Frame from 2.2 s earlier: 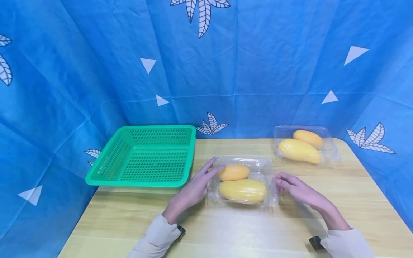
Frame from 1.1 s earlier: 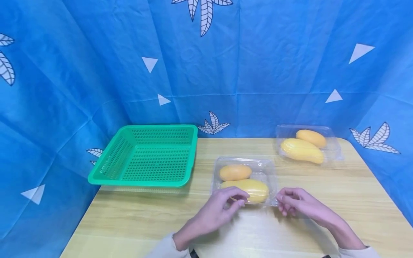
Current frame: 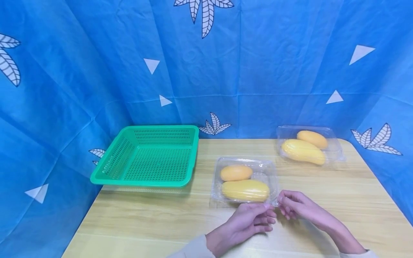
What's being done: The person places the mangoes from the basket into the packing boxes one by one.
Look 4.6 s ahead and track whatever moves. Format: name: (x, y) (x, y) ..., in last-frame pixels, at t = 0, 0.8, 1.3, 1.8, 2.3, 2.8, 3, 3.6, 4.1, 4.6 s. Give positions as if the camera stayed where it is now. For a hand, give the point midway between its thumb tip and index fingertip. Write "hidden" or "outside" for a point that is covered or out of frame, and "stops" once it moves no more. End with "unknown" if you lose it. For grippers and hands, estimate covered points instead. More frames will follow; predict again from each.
clear plastic box with two mangoes: (245, 183) (243, 175) (242, 167) (243, 164) (243, 161) (244, 160) stops
left hand: (270, 209) (268, 194) (267, 186) (267, 180) (268, 177) (269, 177) (268, 176) (262, 176) (249, 177) (241, 182)
right hand: (278, 205) (274, 193) (271, 185) (272, 180) (271, 177) (272, 177) (272, 177) (271, 175) stops

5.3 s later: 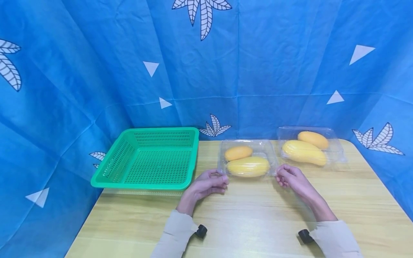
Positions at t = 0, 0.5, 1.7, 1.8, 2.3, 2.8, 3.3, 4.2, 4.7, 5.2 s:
left hand: (223, 178) (218, 168) (218, 165) (218, 165) (217, 166) (217, 166) (217, 166) stops
right hand: (275, 173) (275, 174) (266, 177) (263, 178) (249, 181) (240, 180) (230, 177) (224, 172) stops

